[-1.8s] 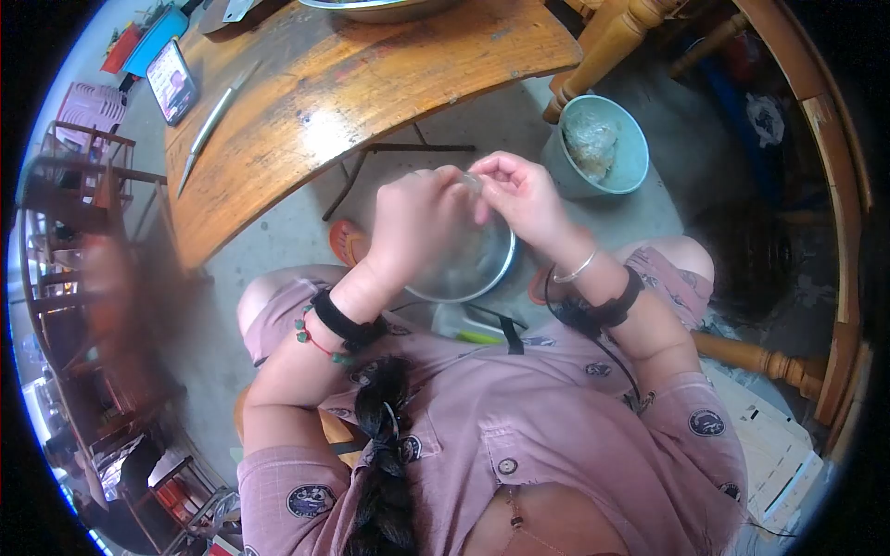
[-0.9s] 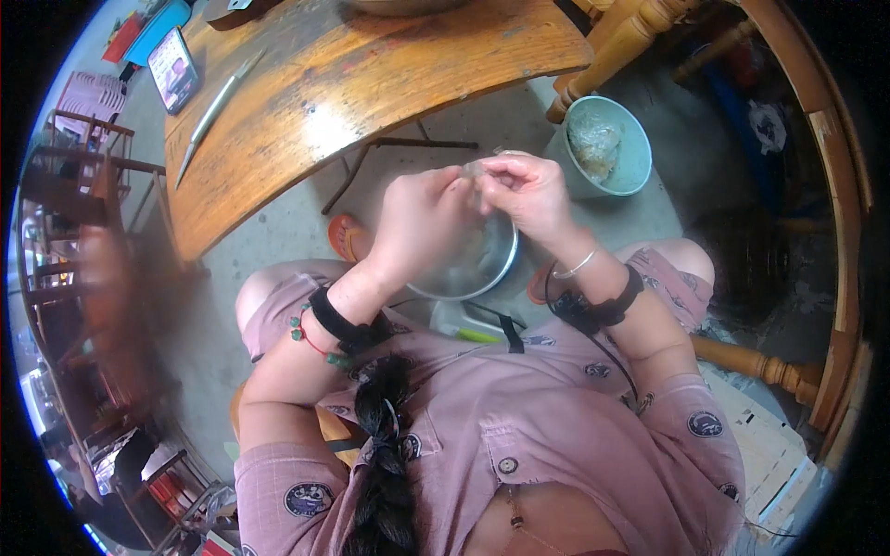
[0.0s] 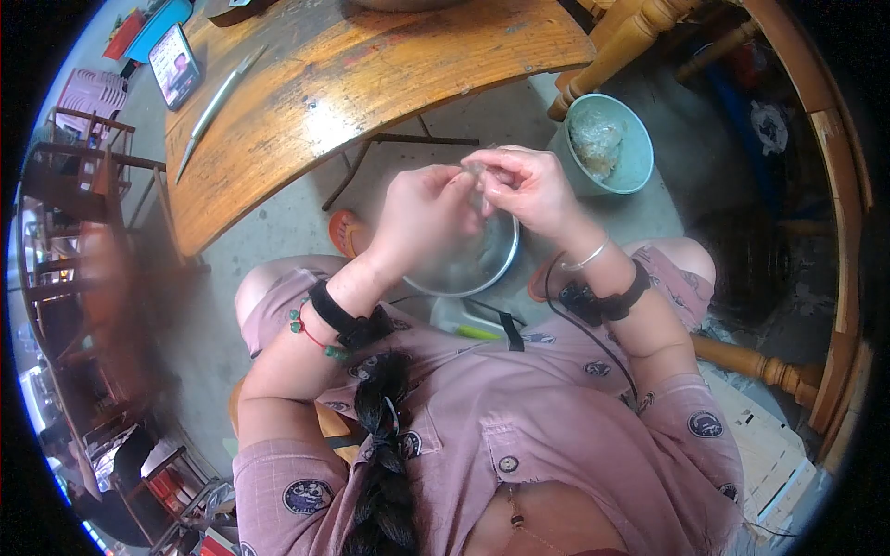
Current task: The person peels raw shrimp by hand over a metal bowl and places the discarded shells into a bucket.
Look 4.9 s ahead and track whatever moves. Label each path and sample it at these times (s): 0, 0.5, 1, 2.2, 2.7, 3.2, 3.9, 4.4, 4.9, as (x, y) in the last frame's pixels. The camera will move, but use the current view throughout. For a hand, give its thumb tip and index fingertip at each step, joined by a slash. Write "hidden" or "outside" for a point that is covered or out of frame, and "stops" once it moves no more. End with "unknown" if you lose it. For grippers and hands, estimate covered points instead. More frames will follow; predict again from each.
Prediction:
raw gray shrimp: (474, 175) (476, 177) (479, 181) (476, 184) (476, 188) (489, 185) (469, 181) (470, 187) (458, 193)
left hand: (469, 173)/(475, 188) (465, 172)/(477, 190) (468, 173)/(478, 196) (454, 183)/(458, 175) (456, 190)/(466, 174) (464, 191)/(478, 177) (450, 178)/(455, 192) (456, 189)/(460, 202) (456, 196)/(457, 211)
right hand: (482, 175)/(467, 162) (485, 178)/(470, 169) (491, 182)/(475, 168) (600, 108)/(601, 100) (488, 194)/(483, 177) (497, 178)/(496, 172) (617, 125)/(615, 118) (492, 176)/(479, 151) (471, 203)/(464, 178)

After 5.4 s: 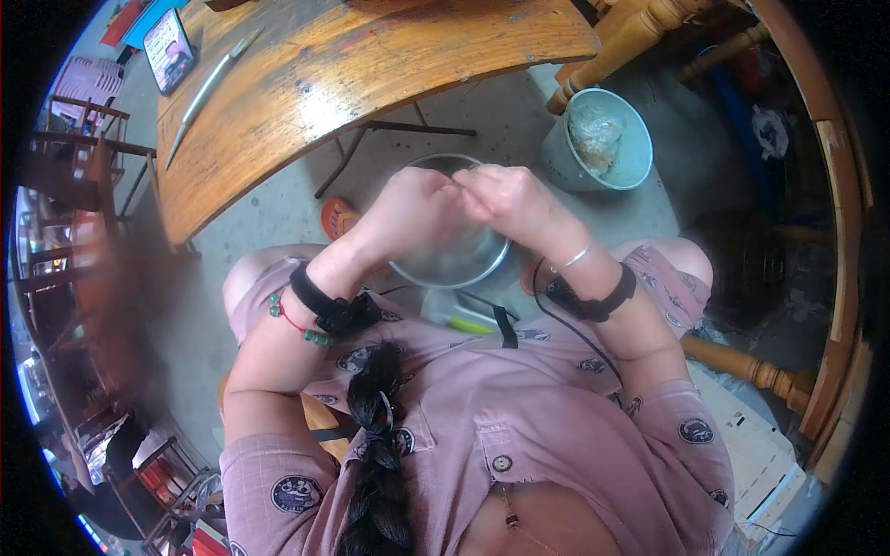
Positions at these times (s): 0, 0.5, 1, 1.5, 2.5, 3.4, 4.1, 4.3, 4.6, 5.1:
raw gray shrimp: (458, 185) (458, 179) (460, 180) (461, 185) (461, 187) (473, 178) (486, 167) (481, 170) (478, 152) (462, 139)
left hand: (455, 188)/(454, 209) (455, 181)/(457, 198) (457, 180)/(459, 199) (455, 176)/(459, 195) (459, 189)/(461, 207) (459, 167)/(462, 185) (455, 174)/(468, 156) (451, 171)/(466, 154) (453, 135)/(445, 110) (460, 158)/(452, 152)
right hand: (470, 194)/(462, 176) (472, 188)/(461, 165) (473, 185)/(459, 168) (472, 184)/(463, 165) (467, 201)/(475, 191) (480, 160)/(462, 160) (499, 148)/(477, 154) (492, 153)/(476, 156) (494, 148)/(491, 140) (475, 161)/(480, 148)

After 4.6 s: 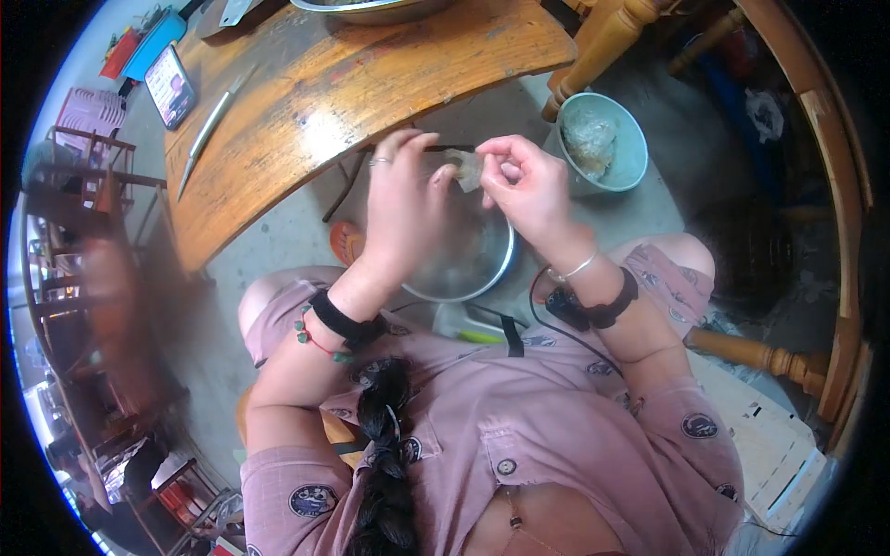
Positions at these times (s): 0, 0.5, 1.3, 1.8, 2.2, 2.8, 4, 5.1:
raw gray shrimp: (466, 168) (450, 158) (434, 162) (439, 167) (444, 173) (431, 160) (442, 160) (453, 171)
left hand: (440, 155)/(429, 132) (450, 175)/(444, 170) (442, 176)/(429, 165) (443, 172)/(438, 156) (446, 171)/(448, 175) (446, 183)/(443, 185) (439, 182)/(433, 170) (448, 180)/(445, 157)
right hand: (481, 163)/(477, 155) (464, 177)/(466, 164) (455, 179)/(453, 169) (456, 168)/(454, 159) (458, 171)/(457, 160) (448, 182)/(447, 174) (449, 186)/(450, 172) (465, 166)/(460, 166)

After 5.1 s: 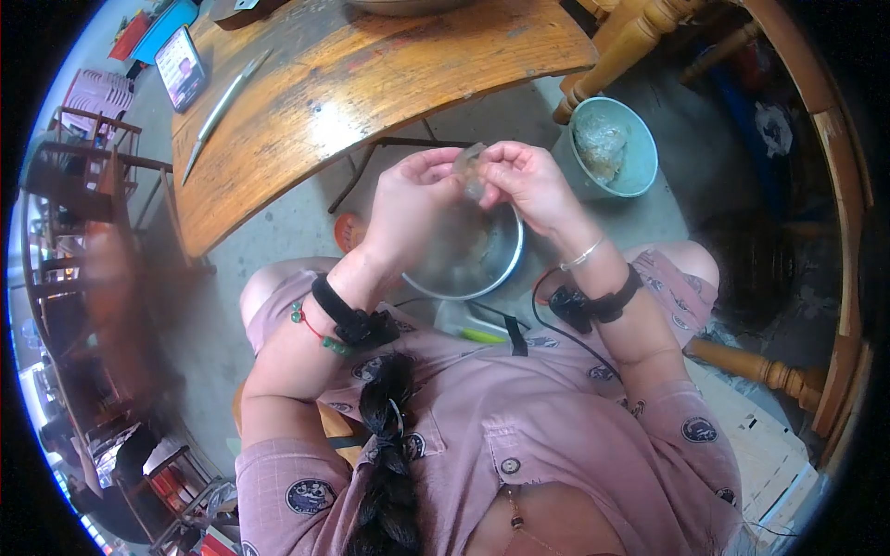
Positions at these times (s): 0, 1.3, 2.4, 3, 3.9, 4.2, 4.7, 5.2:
raw gray shrimp: hidden hidden hidden hidden hidden hidden outside (469, 159)
left hand: (464, 176)/(461, 153) (456, 172)/(449, 144) (459, 172)/(446, 129) (458, 207)/(465, 180) (472, 204)/(470, 185) (474, 202)/(473, 185) (471, 187)/(470, 179) (440, 139)/(472, 170)
right hand: (481, 163)/(477, 163) (498, 165)/(487, 161) (488, 170)/(485, 167) (632, 105)/(640, 103) outside outside outside (482, 170)/(467, 147)

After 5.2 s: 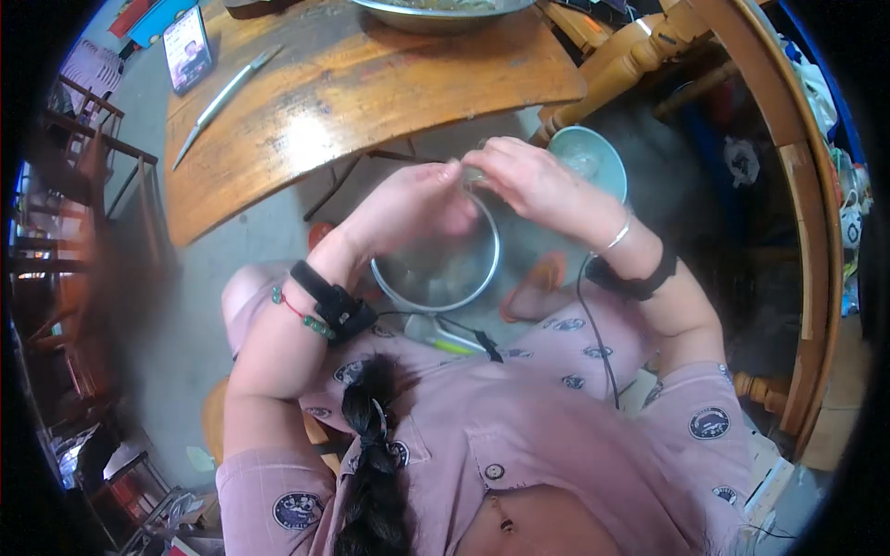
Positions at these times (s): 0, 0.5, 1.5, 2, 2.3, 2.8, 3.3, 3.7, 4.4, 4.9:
raw gray shrimp: (473, 175) (479, 204) (462, 200) (461, 192) (458, 196) (461, 199) (464, 202) (468, 202) (470, 213) (463, 216)
left hand: (447, 154)/(471, 186) (471, 205)/(470, 209) (464, 206)/(467, 218) (459, 203)/(462, 209) (462, 201)/(464, 193) (463, 204)/(467, 204) (466, 203)/(463, 201) (468, 198)/(461, 185) (457, 203)/(462, 206) (463, 217)/(466, 219)
right hand: (485, 186)/(473, 164) (482, 217)/(482, 197) (467, 221)/(473, 205) (474, 212)/(480, 199) (482, 212)/(476, 196) (464, 222)/(477, 208) (467, 218)/(482, 217) (504, 193)/(512, 217) (497, 204)/(489, 181) (465, 235)/(478, 220)

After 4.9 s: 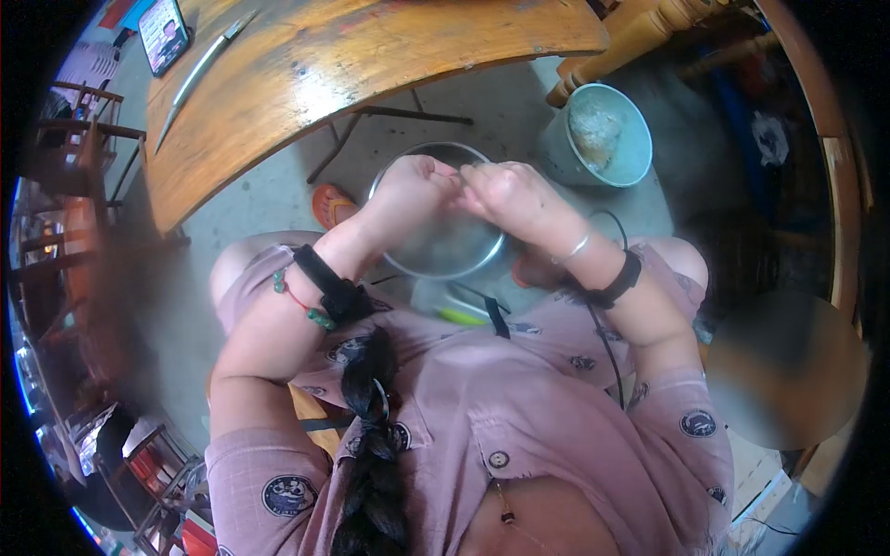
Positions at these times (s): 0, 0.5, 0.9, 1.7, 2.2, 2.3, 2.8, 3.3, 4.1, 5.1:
raw gray shrimp: (460, 178) (464, 180) (463, 174) (466, 176) (466, 174) (467, 173) (475, 171) (482, 168) (469, 142) (484, 147)
left hand: (460, 179)/(464, 181) (466, 176)/(471, 177) (459, 169)/(458, 165) (463, 172)/(460, 164) (465, 170)/(462, 164) (466, 169)/(462, 165) (468, 167)/(465, 162) (476, 167)/(479, 153) (458, 142)/(464, 135) (469, 147)/(479, 145)
right hand: (461, 200)/(476, 183) (463, 187)/(479, 177) (474, 176)/(475, 168) (479, 179)/(483, 174) (482, 173)/(474, 167) (482, 171)/(476, 166) (487, 163)/(477, 168) (490, 156)/(474, 155) (474, 157)/(467, 137) (493, 144)/(478, 132)

